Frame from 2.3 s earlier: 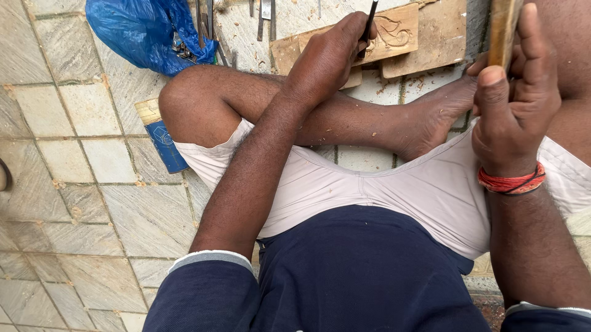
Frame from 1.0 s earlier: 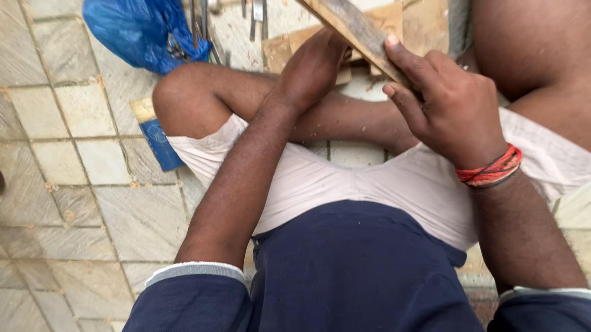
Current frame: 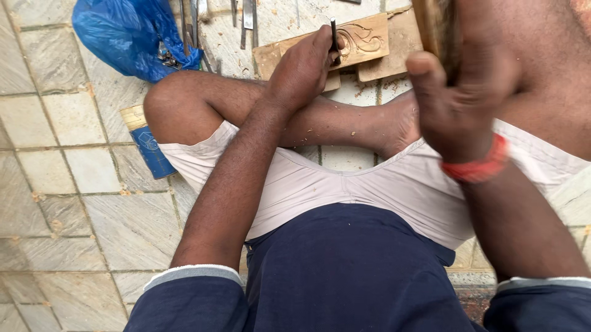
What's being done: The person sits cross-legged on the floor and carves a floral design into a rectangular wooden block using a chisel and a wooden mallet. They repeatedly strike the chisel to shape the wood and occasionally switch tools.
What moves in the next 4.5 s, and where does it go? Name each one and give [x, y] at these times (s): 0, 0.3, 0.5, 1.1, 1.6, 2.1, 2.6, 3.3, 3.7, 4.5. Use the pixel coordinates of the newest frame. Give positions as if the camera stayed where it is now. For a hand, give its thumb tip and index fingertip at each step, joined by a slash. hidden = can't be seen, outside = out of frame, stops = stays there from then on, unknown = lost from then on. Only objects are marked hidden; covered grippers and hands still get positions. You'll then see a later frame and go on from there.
flat wooden mallet stick: [436, 32] [408, 20] [318, 32] [463, 22] [479, 36] [323, 24] [439, 24] [440, 26] [330, 8] [319, 30]
thin dark chisel: [333, 39] [332, 33] [332, 33] [331, 32] [338, 43] [319, 42] [297, 40] [321, 43] hidden hidden
left hand: [330, 53]/[329, 36] [329, 52]/[326, 41] [332, 58]/[329, 48] [338, 54]/[331, 39] [330, 55]/[332, 33] [338, 66]/[335, 53] [313, 34]/[302, 34] [337, 44]/[332, 42] [342, 55]/[334, 51] [343, 58]/[335, 58]
right hand: [388, 54]/outside [385, 75]/[383, 18] [379, 94]/[374, 42] [465, 64]/outside [461, 88]/[499, 20] [382, 91]/[380, 49] [428, 60]/[464, 10] [428, 58]/[460, 11] [386, 89]/[403, 36] [376, 81]/[368, 42]

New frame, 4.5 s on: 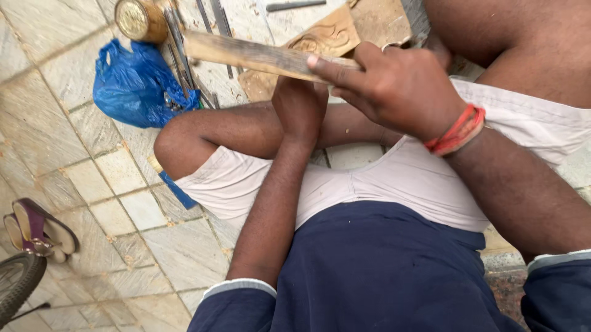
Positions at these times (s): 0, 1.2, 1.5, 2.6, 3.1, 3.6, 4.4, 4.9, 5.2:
flat wooden mallet stick: [272, 60] [445, 8] outside outside outside outside [406, 8] [267, 75] [273, 109]
thin dark chisel: hidden [210, 22] [210, 15] [230, 49] [230, 49] [230, 49] [230, 49] hidden hidden
wide flat steel chisel: [220, 17] hidden hidden hidden [260, 64] [282, 110] [289, 102] [292, 95] hidden
left hand: [318, 70]/[310, 72] [235, 26]/[229, 23] [235, 25]/[223, 17] [232, 45]/[222, 50] [281, 56]/[270, 48] [291, 97]/[281, 88] [301, 87]/[295, 88] [304, 83]/[298, 84] [312, 89]/[310, 88]
right hand: [340, 91]/[318, 60] outside/[431, 2] [438, 8]/[421, 13] [438, 12]/[423, 19] [430, 6]/outside [376, 30]/[379, 8] [396, 42]/[398, 18] [345, 106]/[326, 62] [335, 111]/[303, 89]

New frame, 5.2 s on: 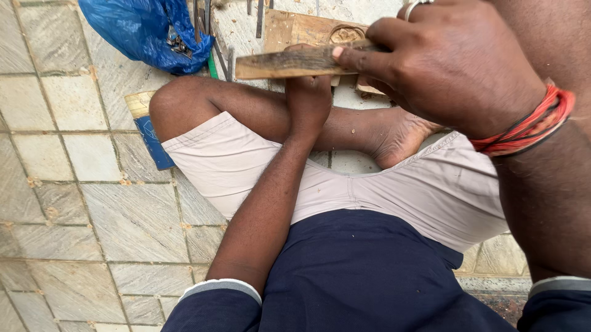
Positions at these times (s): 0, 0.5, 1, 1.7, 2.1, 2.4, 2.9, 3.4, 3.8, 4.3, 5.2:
flat wooden mallet stick: [305, 63] [245, 53] [282, 46] [317, 18] [477, 43] [501, 48] [498, 48] [502, 46] [464, 51] [423, 51] [482, 56]
wide flat steel chisel: hidden hidden hidden [314, 66] [311, 34] [352, 32] [358, 40] [359, 40] [362, 41] [361, 44] [309, 54]
left hand: [324, 66]/[321, 66] [331, 63]/[325, 60] [331, 60]/[322, 58] [325, 63]/[314, 57] [315, 39]/[302, 13] [349, 26]/[347, 22] [359, 23]/[350, 29] [360, 23]/[354, 29] [362, 35]/[362, 27] [362, 41]/[372, 26] [309, 51]/[303, 48]
right hand: [368, 81]/[344, 49] [347, 87]/[323, 47] [356, 63]/[345, 36] [394, 64]/[400, 23] [470, 73]/[492, 38] [500, 67]/[502, 37] [497, 67]/[501, 39] [497, 67]/[507, 37] [463, 68]/[484, 33] [440, 84]/[449, 51] [473, 81]/[490, 54]

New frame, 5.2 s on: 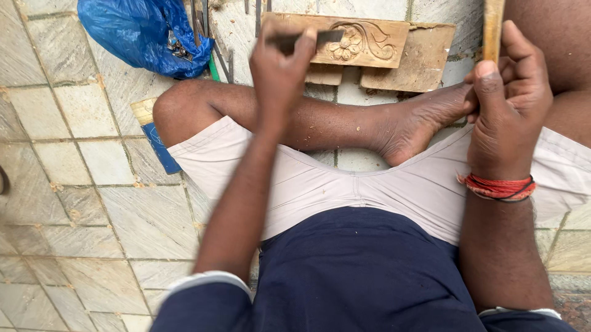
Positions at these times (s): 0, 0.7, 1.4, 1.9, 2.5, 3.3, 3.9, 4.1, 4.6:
flat wooden mallet stick: [493, 32] [473, 37] [428, 45] [297, 58] [301, 55] [488, 47] [496, 44] [436, 43] [429, 41]
wide flat steel chisel: [307, 38] [312, 58] [319, 54] hidden hidden [363, 27] [369, 31] stops
left hand: [307, 35]/[301, 32] [316, 53]/[309, 51] [323, 52]/[315, 51] [328, 62]/[316, 60] [326, 61]/[312, 53] [364, 21]/[366, 18] [364, 29]/[366, 20] [365, 30]/[368, 23] [364, 31]/[376, 24]
right hand: [483, 60]/[503, 30] [466, 75]/[485, 43] [426, 90]/[446, 47] [365, 81]/[356, 51] [384, 86]/[379, 56] [497, 72]/[488, 48] [493, 74]/[497, 41] [453, 75]/[462, 46] [444, 85]/[457, 57]

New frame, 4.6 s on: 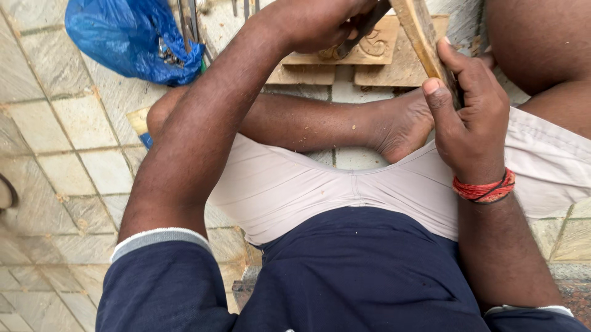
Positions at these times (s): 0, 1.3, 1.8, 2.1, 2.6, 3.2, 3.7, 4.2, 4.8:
flat wooden mallet stick: [420, 37] [457, 30] [283, 39] [286, 66] [269, 21] [532, 2] outside outside outside
wide flat steel chisel: [363, 30] [307, 71] [294, 68] [309, 70] [335, 73] [302, 61] [222, 44] [284, 30] [308, 21]
flower-carved wooden block: [358, 46] [358, 46] [358, 46] [358, 46] [358, 46] [358, 46] [358, 46] [346, 65] [368, 47]
left hand: [357, 28]/[369, 21] [313, 62]/[307, 64] [314, 60]/[306, 59] [324, 68]/[312, 65] [352, 67]/[341, 63] [313, 53]/[311, 49] [226, 30]/[234, 22] [295, 34]/[279, 36] [290, 40]/[285, 42]
right hand: [438, 81]/[450, 51] [457, 70]/[468, 40] [376, 102]/[380, 61] [344, 92]/[323, 52] [390, 61]/[380, 29] [521, 31]/[529, 28] [534, 25]/[516, 26] [413, 69]/[421, 61] [458, 6]/outside

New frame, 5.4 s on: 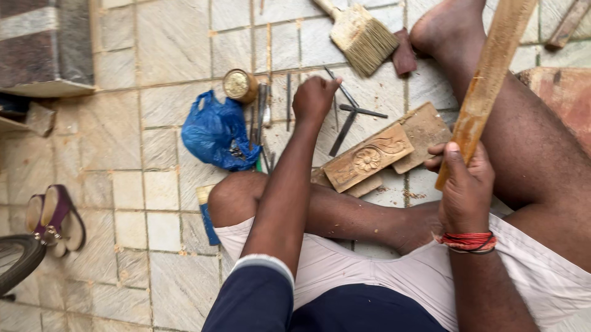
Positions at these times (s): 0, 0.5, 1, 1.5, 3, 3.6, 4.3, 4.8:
flat wooden mallet stick: [489, 78] [488, 103] [503, 127] [525, 163] [507, 173] [484, 167] [461, 155] [503, 192]
narrow dark steel chisel: [342, 88] [313, 52] [415, 162] [382, 167] [388, 168] stops
left hand: [338, 81]/[325, 96] [318, 61]/[314, 67] [413, 163]/[423, 159] [434, 178]/[433, 177] [433, 187]/[429, 190] [436, 186]/[432, 189] [436, 182]/[432, 187] [441, 179]/[435, 186]
right hand: [452, 143]/[450, 131] [462, 137]/[461, 122] [479, 150]/[479, 134] [506, 208]/[493, 185] [423, 227]/[463, 207] [421, 225]/[459, 203] [424, 226]/[448, 202] [442, 227]/[488, 216]

